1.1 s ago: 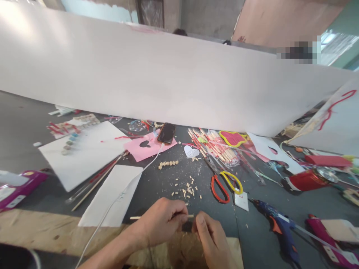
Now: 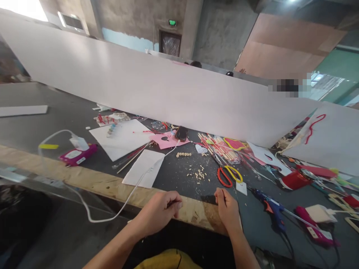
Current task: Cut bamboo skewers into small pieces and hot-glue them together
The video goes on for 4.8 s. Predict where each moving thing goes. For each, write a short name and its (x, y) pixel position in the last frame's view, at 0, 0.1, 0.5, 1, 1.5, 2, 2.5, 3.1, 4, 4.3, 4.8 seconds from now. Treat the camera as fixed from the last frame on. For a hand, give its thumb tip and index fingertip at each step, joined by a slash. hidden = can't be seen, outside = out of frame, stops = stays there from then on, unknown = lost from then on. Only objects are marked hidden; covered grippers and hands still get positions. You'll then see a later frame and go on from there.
red and yellow handled scissors: (223, 169) (223, 169) (223, 169) (222, 168) (227, 172) (206, 186) (208, 188) (208, 188) (207, 190) (207, 191) (208, 188)
bamboo skewer: hidden hidden (196, 185) (200, 177) (197, 168) (196, 163) (201, 167) (200, 170) stops
left hand: (179, 203)/(179, 212) (180, 201)/(178, 211) (195, 184)/(193, 193) (198, 176)/(197, 182) (197, 168)/(197, 173) (195, 162)/(197, 167) (199, 167)/(200, 172) (197, 170)/(198, 175) (200, 168)/(201, 176) (198, 170)/(199, 175) (197, 170)/(198, 174)
right hand: (218, 190)/(216, 198) (215, 190)/(215, 199) (222, 186)/(222, 184) (224, 175)/(225, 169) (221, 177)/(224, 168) (204, 200)/(203, 179) (208, 199)/(204, 180) (208, 197)/(205, 176) (205, 201)/(203, 178) (207, 199)/(202, 179) (206, 195)/(204, 178)

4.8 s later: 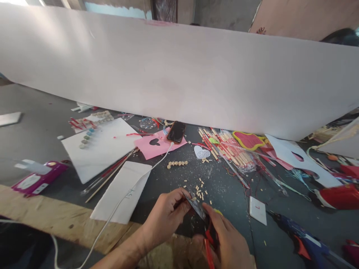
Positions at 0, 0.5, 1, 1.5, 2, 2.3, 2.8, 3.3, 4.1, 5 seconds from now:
bamboo skewer: (191, 198) (193, 201) stops
left hand: (189, 201)/(191, 206) (192, 201)/(193, 211) (193, 202)/(193, 212) (189, 203)/(193, 211) (191, 203)/(193, 211) (194, 204)/(194, 214) (192, 201)/(195, 206) (199, 202)/(197, 212) (195, 201)/(194, 211) (194, 202)/(197, 211)
right hand: (205, 233)/(202, 204) (206, 234)/(201, 204) (207, 234)/(207, 219) (202, 225)/(207, 221) (207, 232)/(208, 217) (208, 235)/(207, 221) (207, 225)/(209, 217) (207, 228)/(209, 221) (206, 229)/(208, 218) (212, 235)/(211, 216)

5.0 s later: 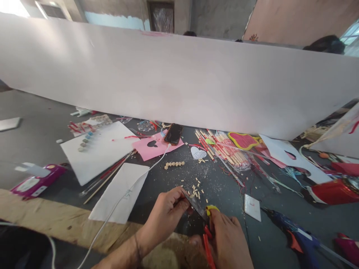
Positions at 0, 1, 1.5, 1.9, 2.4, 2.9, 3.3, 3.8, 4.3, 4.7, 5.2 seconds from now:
red and yellow handled scissors: (206, 222) (205, 220) (206, 223) (206, 220) (206, 225) (206, 222) (206, 224) (207, 225) (205, 226) (206, 230) (211, 221)
right hand: (208, 231)/(206, 213) (205, 229)/(204, 214) (199, 219)/(203, 218) (203, 228)/(204, 214) (201, 226)/(204, 226) (206, 233)/(204, 214) (205, 231)/(205, 218) (205, 234)/(204, 217) (202, 232)/(203, 227) (199, 230)/(198, 231) (203, 230)/(207, 215)

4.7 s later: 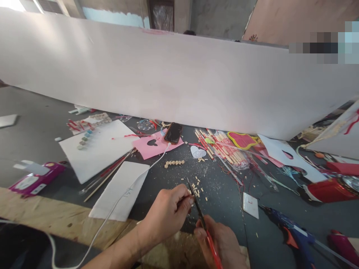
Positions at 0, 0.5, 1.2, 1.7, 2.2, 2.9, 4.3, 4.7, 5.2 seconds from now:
red and yellow handled scissors: (205, 227) (211, 219) (209, 218) (208, 224) (207, 237) (226, 240) (205, 241) (206, 228) (206, 215)
bamboo skewer: (191, 194) (192, 193) (191, 192) (191, 198) (186, 215) (209, 215) (184, 225) (187, 203) (189, 190)
left hand: (190, 198)/(187, 208) (190, 194)/(191, 201) (189, 193)/(191, 198) (189, 198)/(191, 207) (182, 216)/(185, 226) (207, 216)/(210, 224) (183, 230)/(184, 237) (187, 203)/(186, 213) (187, 192)/(190, 199)
right hand: (199, 228)/(198, 229) (203, 228)/(207, 213) (205, 229)/(207, 211) (204, 234)/(205, 215) (200, 236)/(207, 234) (224, 243)/(226, 241) (205, 251)/(204, 235) (200, 243)/(203, 221) (199, 216)/(203, 213)

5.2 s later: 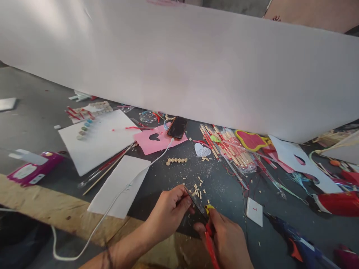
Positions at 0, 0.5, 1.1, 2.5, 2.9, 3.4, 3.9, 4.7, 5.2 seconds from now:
red and yellow handled scissors: (207, 220) (213, 216) (219, 215) (210, 222) (211, 218) (213, 224) stops
bamboo skewer: (192, 195) (198, 197) (213, 190) (197, 202) (200, 201) (202, 203) (199, 212) stops
left hand: (190, 197)/(193, 205) (198, 198)/(199, 208) (213, 189)/(212, 199) (197, 204)/(197, 211) (200, 206)/(198, 212) (200, 207)/(200, 212) (201, 216)/(195, 219) (199, 209)/(198, 222) (202, 219)/(198, 221)
right hand: (200, 221)/(204, 217) (206, 231)/(210, 211) (212, 223)/(214, 214) (207, 221)/(208, 217) (205, 232)/(210, 220) (206, 223)/(211, 217) (206, 226)/(209, 221) (209, 227)/(211, 222) (206, 236)/(210, 223)

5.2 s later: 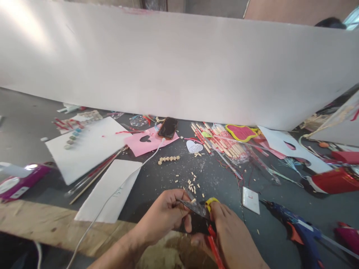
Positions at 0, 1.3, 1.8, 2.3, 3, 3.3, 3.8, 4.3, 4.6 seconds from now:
red and yellow handled scissors: (209, 218) (205, 219) (208, 217) (209, 216) (207, 217) (207, 218) (207, 214) (207, 207) (208, 208)
bamboo skewer: (192, 202) (188, 201) (192, 197) (193, 197) (189, 197) (188, 195) (188, 192) (187, 194) (187, 191)
left hand: (193, 209)/(191, 212) (193, 203)/(187, 212) (194, 198)/(193, 203) (193, 199)/(192, 210) (188, 199)/(190, 209) (186, 196)/(187, 210) (186, 191)/(188, 205) (185, 187)/(188, 200) (187, 190)/(189, 202)
right hand: (203, 230)/(206, 216) (197, 236)/(201, 219) (204, 220)/(207, 215) (205, 234)/(206, 215) (201, 221)/(205, 216) (199, 218)/(203, 222) (196, 211)/(205, 226) (196, 216)/(205, 214) (199, 217)/(203, 208)

